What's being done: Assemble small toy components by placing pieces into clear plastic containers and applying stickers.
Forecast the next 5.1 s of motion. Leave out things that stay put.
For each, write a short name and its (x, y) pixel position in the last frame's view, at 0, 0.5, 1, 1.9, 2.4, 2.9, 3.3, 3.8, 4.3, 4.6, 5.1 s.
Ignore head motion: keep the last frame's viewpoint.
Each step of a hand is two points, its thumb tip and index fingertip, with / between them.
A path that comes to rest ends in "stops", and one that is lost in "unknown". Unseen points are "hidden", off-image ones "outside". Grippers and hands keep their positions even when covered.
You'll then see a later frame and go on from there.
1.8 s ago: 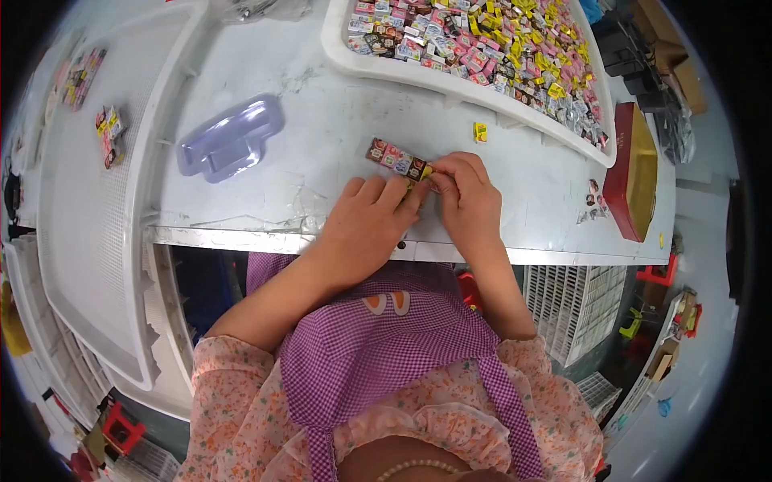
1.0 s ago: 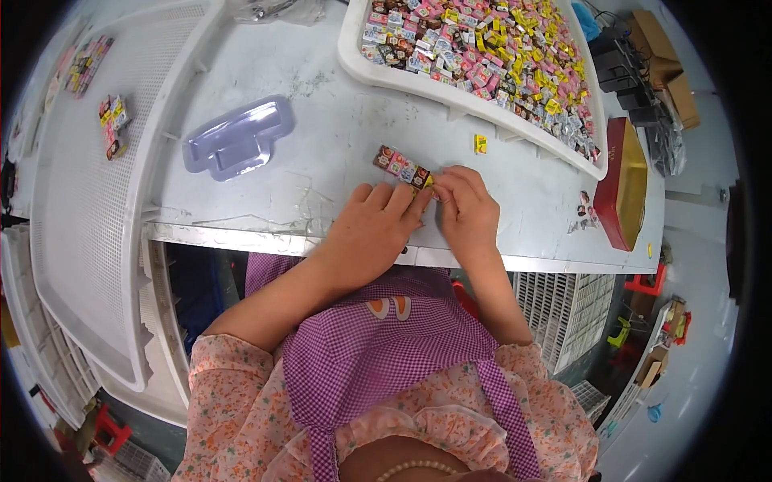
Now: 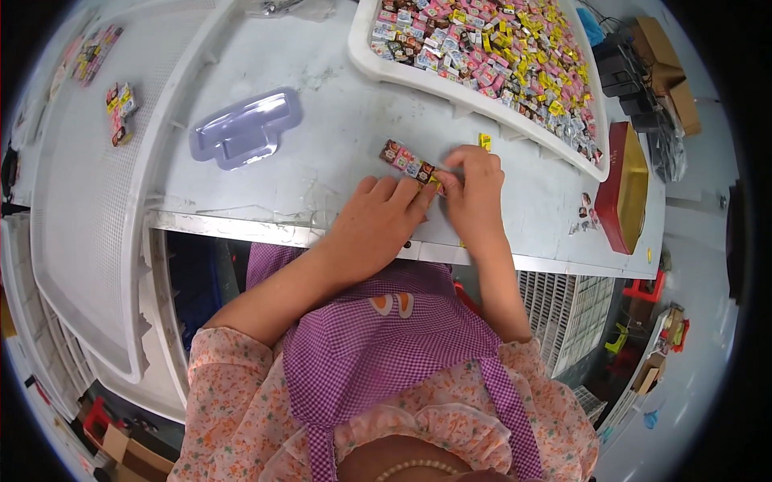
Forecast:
yellow mini carton: hidden hidden (345, 176) (338, 158) (337, 163) (338, 160) (339, 155) (357, 167) (365, 191) hidden hidden
silver-white mini carton: hidden hidden hidden hidden hidden (538, 103) (497, 91) (482, 118) (459, 154) (487, 169) (475, 184)
brown mini carton: hidden hidden hidden hidden hidden hidden (509, 84) (435, 166) (403, 184) stops
left hand: (414, 219)/(432, 186) (414, 216)/(428, 187) (369, 192)/(380, 136) (340, 160)/(346, 142) (336, 155)/(339, 152) (338, 152)/(340, 147) (339, 148)/(341, 143) (370, 174)/(376, 160) (385, 191)/(388, 179) (385, 192)/(387, 181) (364, 213)/(393, 182)
right hand: (441, 173)/(442, 165) (460, 178)/(460, 153) (467, 231)/(475, 201) (475, 211)/(479, 197) (527, 107)/(529, 98) (542, 96)/(535, 100) (508, 90)/(503, 77) (445, 168)/(440, 158) (454, 164)/(445, 145) (480, 173)/(479, 156) (480, 186)/(479, 171)

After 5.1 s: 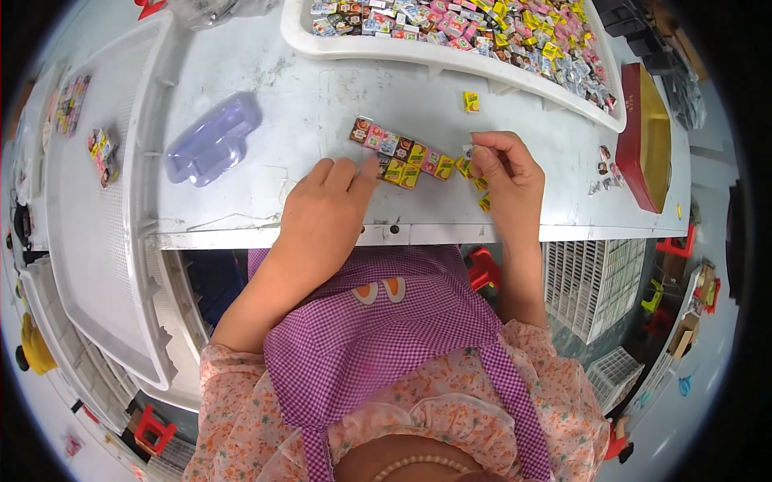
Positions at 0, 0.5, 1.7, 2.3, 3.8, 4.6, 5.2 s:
clear blister tray filled with mini cartons: (402, 153) (402, 153) (366, 136) (103, 161) (109, 156) (97, 152) (105, 148)
silver-white mini carton: (468, 149) (500, 142) hidden hidden hidden hidden hidden
brown mini carton: (381, 165) (381, 165) (343, 151) (90, 169) hidden hidden hidden
left hand: (348, 199)/(373, 162) (345, 184)/(357, 147) (316, 116)/(311, 88) (77, 141)/(78, 129) (97, 203)/(100, 196) (97, 185)/(95, 180) (88, 169)/(90, 174)
right hand: (474, 151)/(471, 135) (506, 138)/(507, 124) (437, 191)/(463, 134) (451, 176)/(462, 130) (457, 173)/(461, 134) (448, 169)/(450, 137) (446, 165)/(449, 136)

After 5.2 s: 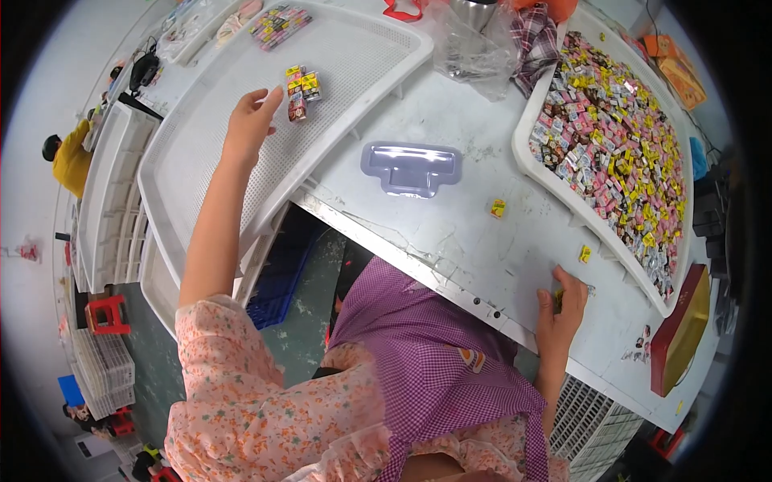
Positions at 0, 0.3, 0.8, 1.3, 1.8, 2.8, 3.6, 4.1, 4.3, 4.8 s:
clear blister tray filled with mini cartons: (300, 90) (305, 90) (341, 69) (353, 66) (311, 32) (301, 37) stops
clear blister tray filled with mini cartons: (302, 99) (307, 99) (340, 77) (348, 73) (311, 37) (297, 37) hidden hidden hidden hidden
stack of bluish clear blister trays: (411, 167) (411, 167) (411, 167) (411, 167) (411, 167) (411, 167) (472, 213) (468, 214) (459, 238) (457, 235)
left hand: (281, 93)/(268, 97) (303, 78)/(300, 94) (314, 88)/(309, 80) (343, 93)/(354, 54) (313, 50)/(304, 30) (345, 100)/(350, 71) (462, 249)/(479, 198) (450, 246)/(464, 187) (440, 265)/(472, 207) (440, 270)/(469, 202)
right hand: (543, 290)/(556, 271) (544, 291)/(557, 271) (546, 292)/(558, 270) (546, 294)/(558, 275) (550, 294)/(558, 279) (548, 299)/(554, 288) (557, 300)/(567, 292) (531, 278)/(546, 258) (492, 245)/(500, 221) (489, 240)/(495, 231)

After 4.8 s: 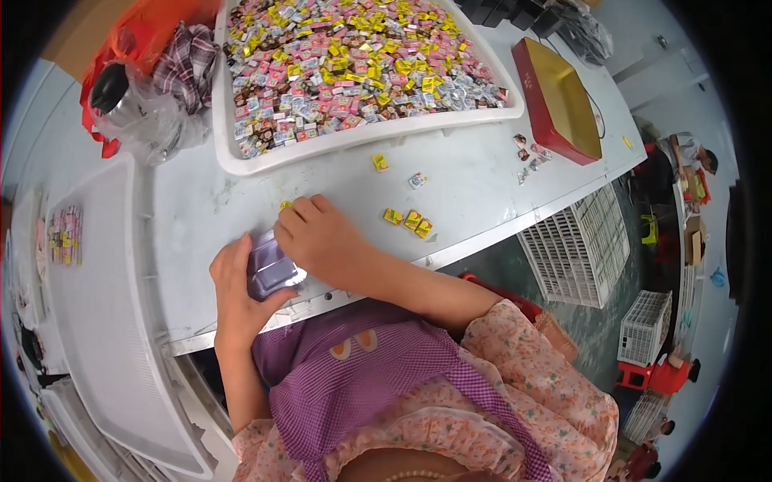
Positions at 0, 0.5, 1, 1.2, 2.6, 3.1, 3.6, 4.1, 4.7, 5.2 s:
stack of bluish clear blister trays: (274, 264) (265, 270) (273, 264) (278, 263) (231, 277) (237, 287) (256, 282) (203, 235) (177, 229) (177, 229)
single clear blister tray: hidden hidden hidden hidden hidden hidden hidden (313, 247) (316, 262) (316, 262)
left hand: (293, 297)/(249, 238) (280, 294)/(230, 234) (291, 292)/(234, 235) (296, 293)/(234, 234) (251, 290)/(199, 236) (256, 301)/(196, 242) (284, 305)/(217, 246) (225, 268)/(165, 233) (303, 90)/(287, 54) (313, 67)/(300, 52)
right hand: (294, 243)/(289, 233) (276, 248)/(278, 237) (284, 252)/(281, 246) (300, 241)/(298, 236) (238, 253)/(243, 244) (238, 263)/(240, 251) (272, 255)/(265, 247) (352, 230)/(346, 225) (388, 28)/(399, 18) (331, 39)/(341, 29)

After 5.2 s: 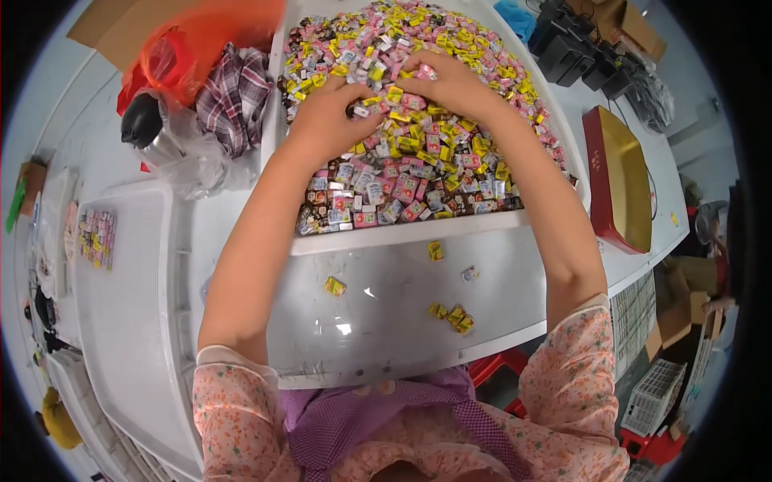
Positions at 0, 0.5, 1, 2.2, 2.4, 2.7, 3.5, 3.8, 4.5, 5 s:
brown mini carton: hidden hidden hidden hidden (346, 302) (340, 320) (347, 318) (374, 302) (374, 309) (358, 317)
brown mini carton: hidden hidden hidden hidden hidden hidden hidden (460, 247) (396, 285) (389, 275)
left hand: (379, 119)/(366, 95) (329, 76)/(338, 77) (308, 178)/(329, 170) (335, 242)/(351, 225) (330, 258)/(343, 231) (322, 271)/(341, 244) (352, 290)/(352, 276) (372, 270)/(379, 259) (365, 283)/(369, 279) (354, 274)/(360, 261)
right hand: (400, 85)/(412, 72) (500, 61)/(484, 66) (522, 101)/(498, 103) (513, 166)/(509, 166) (519, 124)/(517, 117) (539, 129)/(535, 119) (431, 160)/(434, 147) (459, 245)/(456, 229) (396, 286)/(395, 274) (413, 266)/(407, 252)

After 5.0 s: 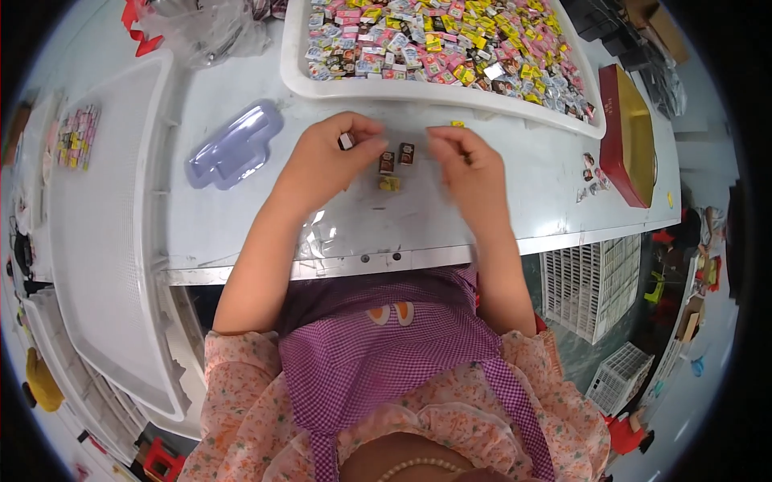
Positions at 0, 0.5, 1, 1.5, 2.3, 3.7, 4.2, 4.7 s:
brown mini carton: (407, 153) (407, 153) (393, 170) (391, 172) (386, 175) (389, 171) (389, 171) hidden
yellow mini carton: hidden (451, 151) (422, 157) (401, 179) (402, 175) (402, 175) (402, 175) hidden
yellow mini carton: hidden hidden hidden hidden hidden (399, 1) (355, 96) (413, 150)
left hand: (368, 146)/(374, 136) (386, 155)/(399, 134) (376, 176)/(391, 164) (375, 176)/(382, 173) (365, 179)/(382, 162) (390, 3)/(387, 10) (346, 107)/(346, 102) (405, 154)/(395, 158)
right hand: (432, 147)/(425, 134) (446, 151)/(437, 138) (419, 165)/(418, 148) (408, 174)/(405, 164) (437, 153)/(442, 129) (454, 53)/(464, 50) (470, 54)/(467, 41) (435, 154)/(430, 143)

